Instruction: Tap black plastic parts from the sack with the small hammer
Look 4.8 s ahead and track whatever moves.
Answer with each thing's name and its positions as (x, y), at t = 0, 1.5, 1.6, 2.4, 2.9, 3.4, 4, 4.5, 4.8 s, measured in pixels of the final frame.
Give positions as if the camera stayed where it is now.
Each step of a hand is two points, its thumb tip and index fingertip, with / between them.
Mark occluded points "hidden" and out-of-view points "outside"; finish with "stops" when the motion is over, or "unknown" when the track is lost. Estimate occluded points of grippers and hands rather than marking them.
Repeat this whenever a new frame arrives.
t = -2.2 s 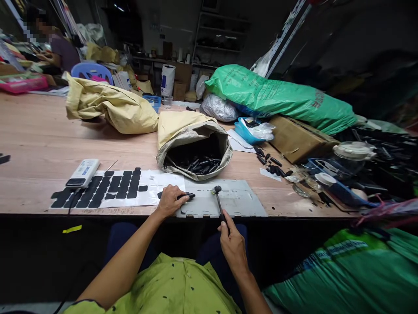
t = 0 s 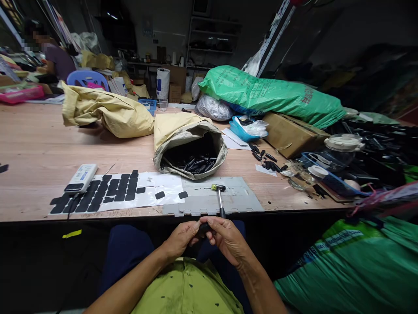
black plastic part: (203, 229) (194, 225) (194, 225) (187, 242) hidden hidden hidden hidden hidden
black plastic part: hidden hidden hidden hidden hidden hidden (188, 183) (186, 197) (187, 197)
left hand: (201, 221)/(210, 237) (193, 219)/(199, 228) (193, 220)/(198, 227) (188, 247)/(185, 242) (201, 243)/(203, 242) (197, 168)/(194, 167) (188, 183)/(188, 183) (187, 198)/(187, 195) (188, 199)/(187, 195)
right hand: (207, 218)/(200, 219) (222, 210)/(222, 207) (222, 210)/(222, 206) (222, 210)/(222, 206) (222, 210)/(221, 206) (222, 210)/(221, 206) (222, 210)/(221, 206) (220, 210)/(221, 205) (220, 215)/(225, 203)

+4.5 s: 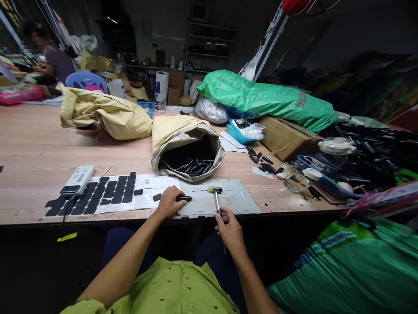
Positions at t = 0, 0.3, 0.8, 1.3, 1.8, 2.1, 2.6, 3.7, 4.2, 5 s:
small hammer: (218, 208) (223, 205) (198, 212) (195, 211) (194, 211) (200, 208) (214, 202) stops
black plastic part: (184, 199) (185, 199) (183, 199) (183, 198) (182, 198) (184, 200) (184, 197) (180, 201) (186, 210) (191, 218)
left hand: (185, 200)/(185, 197) (185, 201)/(185, 197) (185, 202)/(185, 198) (185, 202)/(185, 198) (185, 202)/(184, 199) (186, 202)/(184, 198) (185, 196)/(184, 199) (179, 198)/(182, 200) (185, 206)/(189, 208) (189, 215)/(194, 217)
right hand: (217, 213)/(218, 208) (217, 217)/(222, 205) (201, 222)/(199, 209) (197, 218)/(194, 205) (197, 219)/(193, 206) (201, 218)/(199, 205) (216, 209)/(213, 200) stops

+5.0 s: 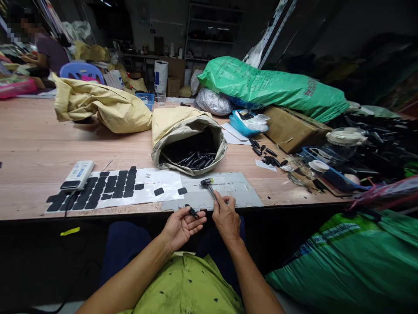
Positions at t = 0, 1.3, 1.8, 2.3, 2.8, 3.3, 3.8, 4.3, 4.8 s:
small hammer: (214, 195) (212, 194) (213, 193) (218, 194) (198, 201) (195, 201) (193, 203) (200, 198) (215, 189)
black plastic part: hidden hidden (182, 173) (184, 192) (182, 192) (181, 192) (181, 192) (184, 191) (185, 189)
left hand: (190, 209)/(195, 211) (182, 161)/(184, 157) (181, 176)/(183, 173) (183, 194)/(185, 190) (183, 194)/(185, 190) (182, 194)/(186, 190) (182, 194)/(186, 191) (182, 194)/(186, 190) (182, 188)/(183, 192)
right hand: (216, 203)/(214, 191) (217, 203)/(214, 192) (217, 203)/(215, 192) (220, 202)/(218, 193) (201, 209)/(199, 198) (200, 211)/(196, 198) (199, 211)/(194, 197) (204, 208)/(200, 196) (220, 196)/(218, 187)

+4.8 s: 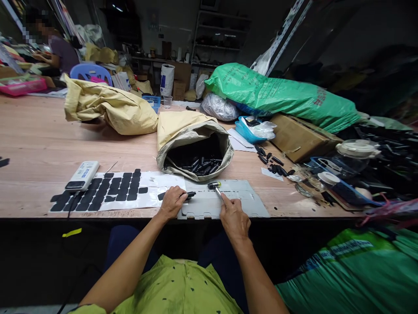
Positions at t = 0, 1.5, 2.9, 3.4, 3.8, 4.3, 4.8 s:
small hammer: (220, 196) (219, 193) (199, 207) (198, 209) (201, 208) (219, 196) (221, 195)
left hand: (186, 193)/(187, 198) (195, 163)/(193, 159) (187, 199)/(190, 195) (187, 199)/(190, 196) (188, 199)/(191, 195) (188, 194)/(189, 195) (187, 192)/(188, 198)
right hand: (225, 204)/(222, 194) (225, 202)/(221, 191) (202, 213)/(199, 200) (200, 216)/(197, 202) (204, 216)/(202, 203) (226, 203)/(221, 195) (223, 198)/(220, 192)

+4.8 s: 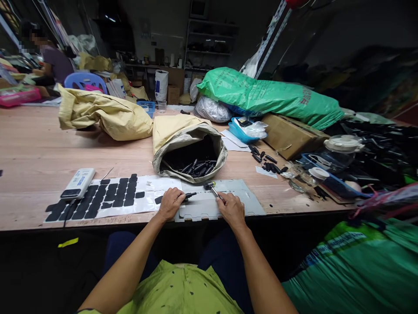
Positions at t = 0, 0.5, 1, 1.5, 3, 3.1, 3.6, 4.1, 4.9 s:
small hammer: (217, 196) (216, 195) (216, 195) (216, 195) (193, 205) (189, 208) (195, 206) (214, 197) (214, 191)
black plastic part: hidden hidden hidden (184, 162) (182, 198) (182, 199) (183, 199) (186, 198) hidden
left hand: (184, 194)/(185, 200) (186, 237)/(186, 236) (187, 178)/(187, 175) (184, 168)/(184, 166) (183, 202)/(181, 200) (183, 202)/(180, 200) (183, 202)/(181, 200) (184, 201)/(182, 200) (184, 239)/(185, 234)
right hand: (219, 199)/(216, 193) (218, 198)/(216, 192) (218, 198)/(216, 192) (218, 198)/(216, 191) (197, 212)/(191, 197) (196, 214)/(189, 199) (200, 212)/(194, 197) (218, 201)/(212, 192) (217, 195)/(213, 186)

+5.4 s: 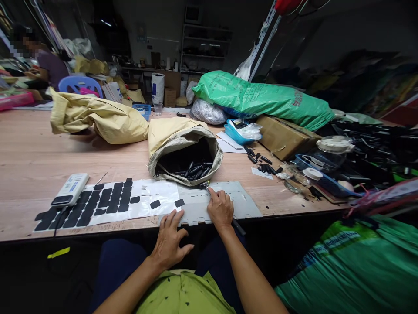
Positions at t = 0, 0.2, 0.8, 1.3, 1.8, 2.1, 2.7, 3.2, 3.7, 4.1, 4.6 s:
small hammer: (212, 194) (211, 193) (211, 193) (212, 195) (194, 208) (187, 211) (202, 203) (207, 198) stops
black plastic part: hidden hidden (189, 162) (182, 202) (181, 202) (179, 202) (181, 202) (177, 194) (179, 194) (179, 199) (180, 201)
left hand: (189, 242)/(187, 235) (192, 204)/(190, 203) (191, 167)/(188, 167) (182, 204)/(181, 202) (182, 205)/(179, 203) (181, 206)/(178, 204) (182, 205)/(180, 203) (174, 191)/(176, 202) (177, 193)/(175, 202) (181, 198)/(177, 203) (181, 200)/(177, 205)
right hand: (214, 197)/(209, 188) (214, 197)/(209, 188) (213, 197)/(210, 188) (214, 196)/(212, 192) (196, 210)/(192, 200) (193, 214)/(185, 202) (205, 207)/(200, 196) (211, 200)/(205, 192) (210, 200)/(206, 192) (210, 200)/(207, 192) (205, 196)/(207, 196)

